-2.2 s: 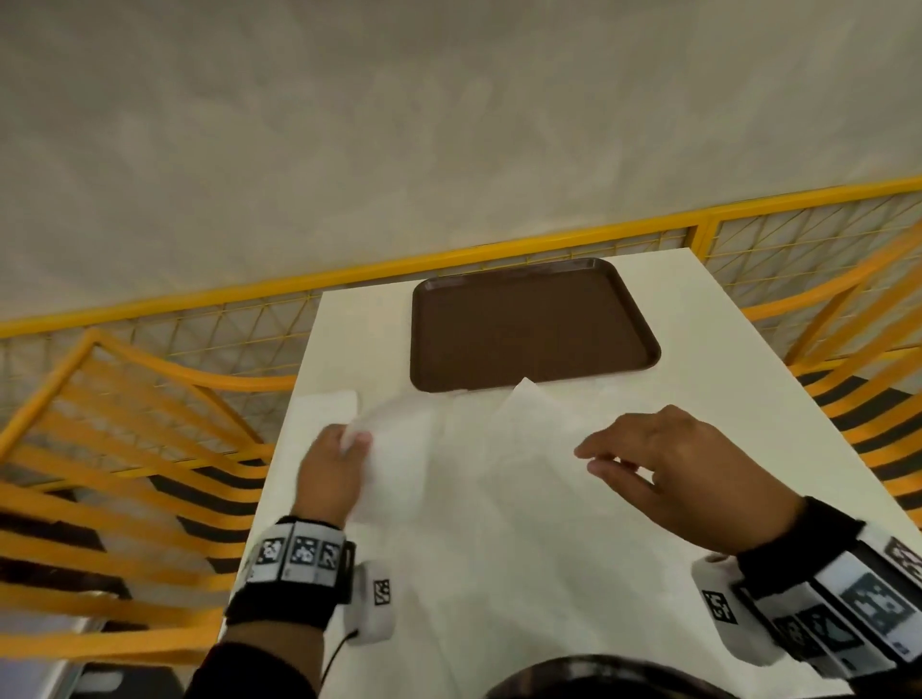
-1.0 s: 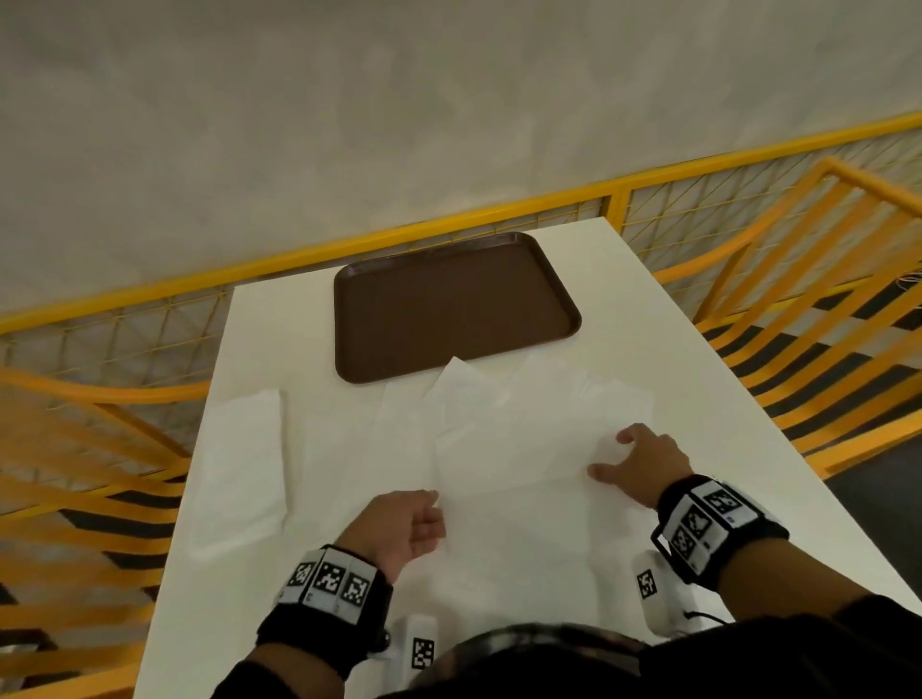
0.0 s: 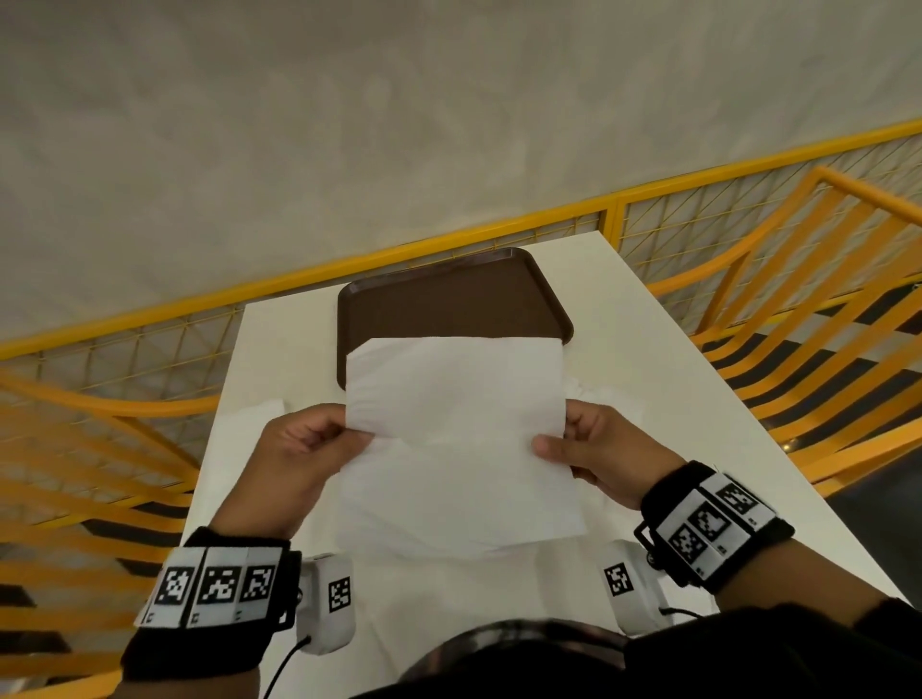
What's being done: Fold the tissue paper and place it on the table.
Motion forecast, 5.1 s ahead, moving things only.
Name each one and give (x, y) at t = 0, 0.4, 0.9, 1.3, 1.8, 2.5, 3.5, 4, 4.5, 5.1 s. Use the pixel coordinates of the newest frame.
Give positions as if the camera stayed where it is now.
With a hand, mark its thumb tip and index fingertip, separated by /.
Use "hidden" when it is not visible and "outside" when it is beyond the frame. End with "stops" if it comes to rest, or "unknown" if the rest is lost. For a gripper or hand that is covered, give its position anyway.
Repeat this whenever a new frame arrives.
white tissue sheet: (458, 442) (448, 488) (434, 511) (246, 453) (247, 458) (246, 472) stops
white tissue sheet: hidden hidden hidden hidden hidden (573, 423) (566, 430) (571, 419) (610, 381) (507, 428)
left hand: (383, 432)/(382, 424) (314, 469)/(346, 469) (422, 493)/(415, 504) (212, 476)/(215, 473) (239, 476)/(208, 481) (437, 550)/(434, 508) (434, 585)/(414, 517) (437, 582)/(418, 522) (431, 563)/(414, 509) (445, 413)/(426, 383)
right hand: (536, 444)/(516, 420) (540, 411)/(533, 433) (481, 475)/(455, 472) (505, 469)/(485, 465) (538, 467)/(519, 448) (574, 478)/(589, 461) (624, 386)/(630, 402) (627, 368)/(640, 378) (630, 327)/(621, 327) (576, 342)/(564, 317)

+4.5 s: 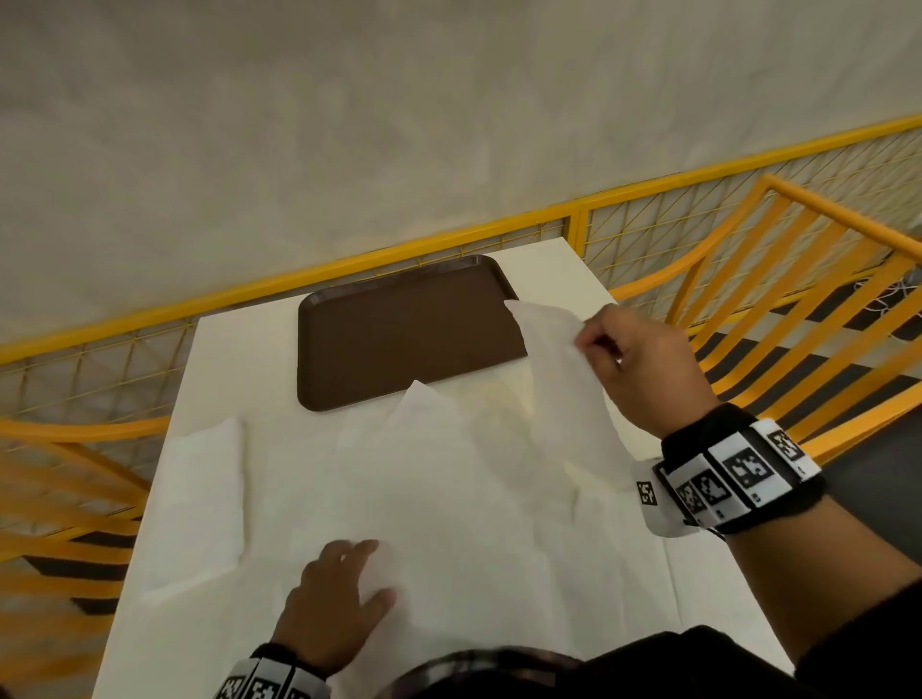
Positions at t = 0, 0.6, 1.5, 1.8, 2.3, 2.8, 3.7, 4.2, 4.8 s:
white tissue sheet: (572, 396) (467, 450) (445, 489) (435, 482) (497, 434) (458, 453) (409, 458) (239, 501) (198, 487)
left hand: (395, 593)/(380, 533) (404, 436)/(386, 403) (420, 474)/(413, 424) (408, 470)/(369, 408) (404, 464)/(414, 469) (379, 459)/(338, 394) (415, 513)/(387, 440) (195, 468)/(204, 481) (164, 497)/(164, 495)
right hand: (590, 341)/(581, 342) (536, 360)/(523, 335) (473, 470)/(465, 430) (467, 448)/(484, 445) (511, 378)/(499, 369) (522, 434)/(532, 347) (470, 464)/(475, 459) (454, 472)/(442, 460) (491, 482)/(475, 463)

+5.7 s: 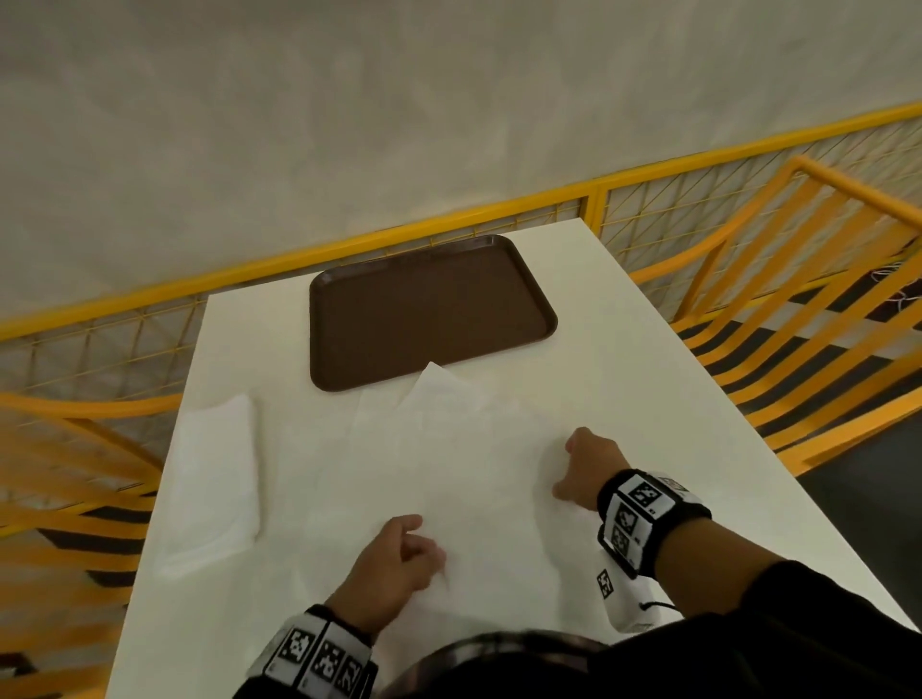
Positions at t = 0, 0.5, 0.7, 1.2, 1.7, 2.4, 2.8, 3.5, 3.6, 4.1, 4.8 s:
white tissue sheet: (500, 497) (503, 481) (495, 463) (463, 506) (419, 546) (358, 514) (206, 467) (204, 477) stops
white tissue sheet: hidden hidden hidden hidden hidden hidden hidden (586, 564) (586, 568) (589, 545) (514, 469)
left hand: (446, 556)/(426, 524) (431, 475)/(428, 471) (402, 464)/(414, 457) (323, 448)/(350, 448) (400, 515)/(394, 448) (337, 472)/(330, 487) (187, 473)/(185, 492) (267, 498)/(238, 499) (329, 542)/(311, 555) (429, 614)/(409, 527) (465, 487)/(431, 414)
right hand: (556, 484)/(572, 447) (558, 461)/(570, 452) (570, 451)/(571, 413) (561, 426)/(569, 432) (469, 477)/(449, 482) (415, 458)/(399, 455) (460, 481)/(445, 480) (594, 582)/(629, 515) (599, 574)/(629, 520) (632, 468)/(636, 476) (548, 397)/(540, 394)

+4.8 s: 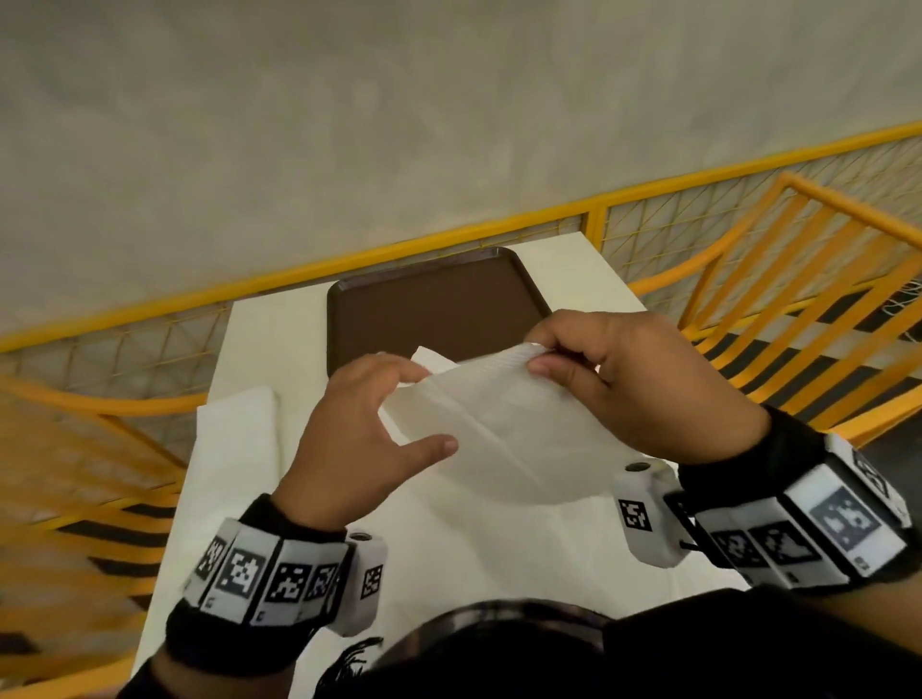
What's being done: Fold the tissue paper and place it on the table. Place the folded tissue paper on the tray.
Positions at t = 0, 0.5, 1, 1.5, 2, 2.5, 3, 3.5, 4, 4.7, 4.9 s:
stack of folded white tissues: (235, 458) (235, 458) (235, 458) (235, 458) (235, 458) (235, 458) (233, 439) (229, 390) (250, 407) (329, 450) (325, 454)
white tissue sheet: (507, 425) (422, 427) (435, 456) (421, 460) (268, 447) (249, 456) hidden hidden hidden hidden hidden
left hand: (465, 442)/(437, 382) (430, 395)/(444, 383) (406, 436)/(412, 433) (421, 474)/(423, 450) (239, 427)/(247, 432) (226, 431)/(210, 449) (264, 466)/(195, 495) (254, 414)/(244, 393) (246, 440)/(223, 420) (317, 528)/(293, 478) (316, 532)/(295, 489)
right hand: (533, 357)/(528, 359) (448, 457)/(458, 450) (440, 447)/(435, 386) (403, 436)/(419, 441) (416, 466)/(399, 467) (448, 470)/(433, 471) (515, 509)/(520, 463) (429, 487)/(447, 441) (363, 438)/(362, 408) (415, 475)/(403, 416) (412, 476)/(392, 422)

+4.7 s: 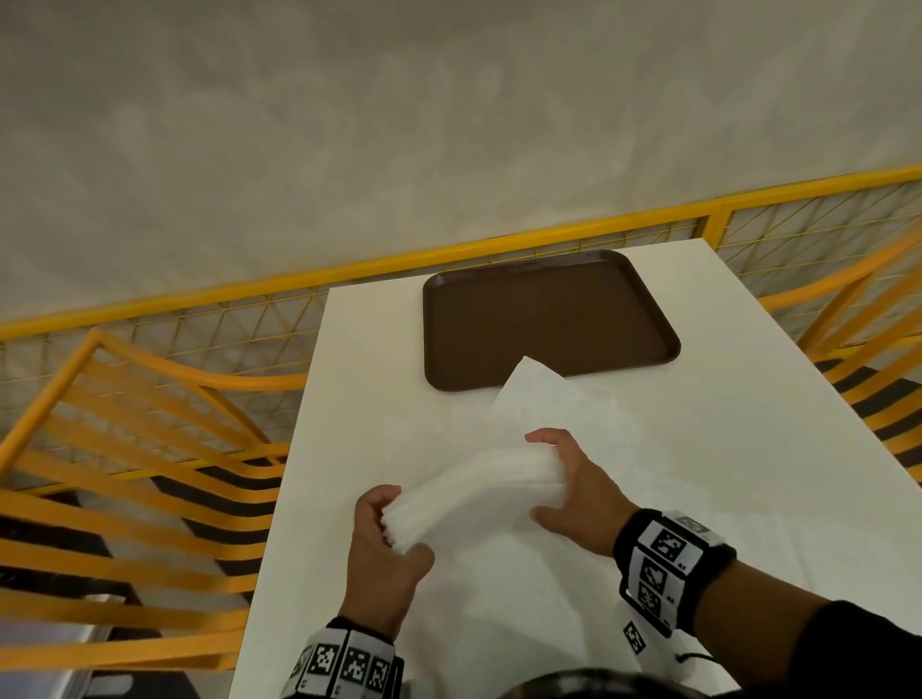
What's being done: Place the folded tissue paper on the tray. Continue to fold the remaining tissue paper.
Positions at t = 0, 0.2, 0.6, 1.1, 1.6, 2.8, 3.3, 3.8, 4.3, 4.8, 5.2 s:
stack of folded white tissues: (473, 487) (472, 492) (457, 513) (468, 501) hidden hidden (614, 313) stops
white tissue sheet: hidden hidden hidden hidden hidden hidden (758, 614) (806, 603) (809, 498) (679, 482) (635, 505)
left hand: (430, 553)/(407, 494) (429, 557)/(409, 508) (442, 564)/(418, 508) (454, 558)/(424, 539) unknown
right hand: (532, 507)/(525, 442) (530, 509)/(515, 448) (507, 543)/(481, 452) (493, 499)/(481, 487) unknown

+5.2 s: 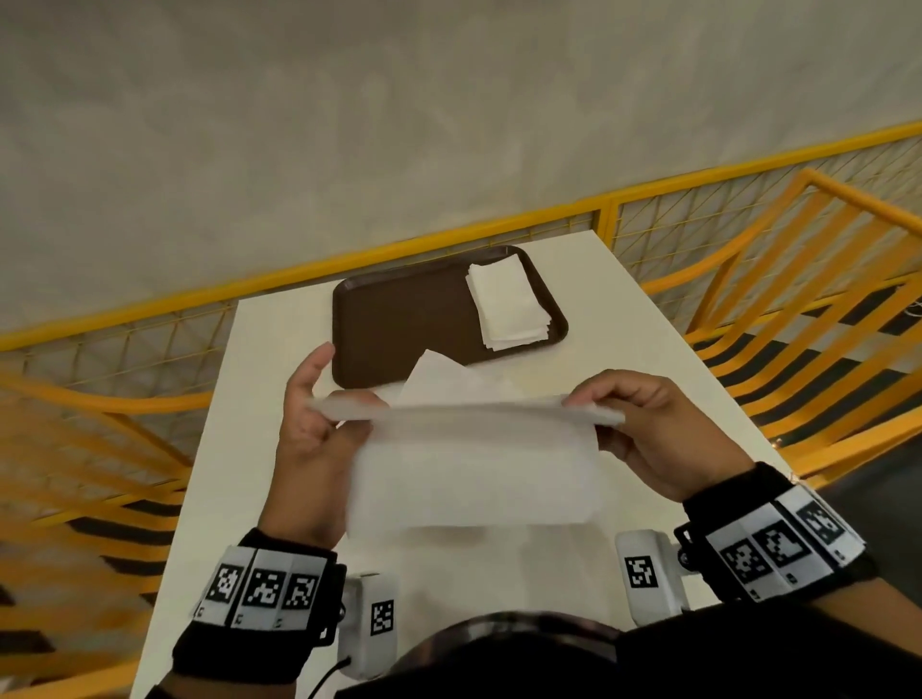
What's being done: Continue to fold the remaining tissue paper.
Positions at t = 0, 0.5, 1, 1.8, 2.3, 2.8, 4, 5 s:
white tissue sheet: (473, 461) (472, 488) (335, 512) (243, 514) (234, 529) stops
white tissue sheet: hidden hidden hidden (367, 504) (376, 505) (403, 502) (367, 511) (481, 459)
left hand: (382, 419)/(337, 348) (414, 480)/(411, 416) (289, 487)/(296, 503) (216, 522)/(194, 522) (365, 523)/(339, 533) (354, 493)/(335, 463) (260, 393)/(268, 368) (375, 460)/(344, 435)
right hand: (577, 393)/(563, 404) (540, 455)/(522, 458) (483, 535)/(458, 493) (548, 606)/(505, 526) (550, 603)/(506, 525) (523, 562)/(503, 520) (441, 427)/(445, 366) (497, 370)/(505, 377)

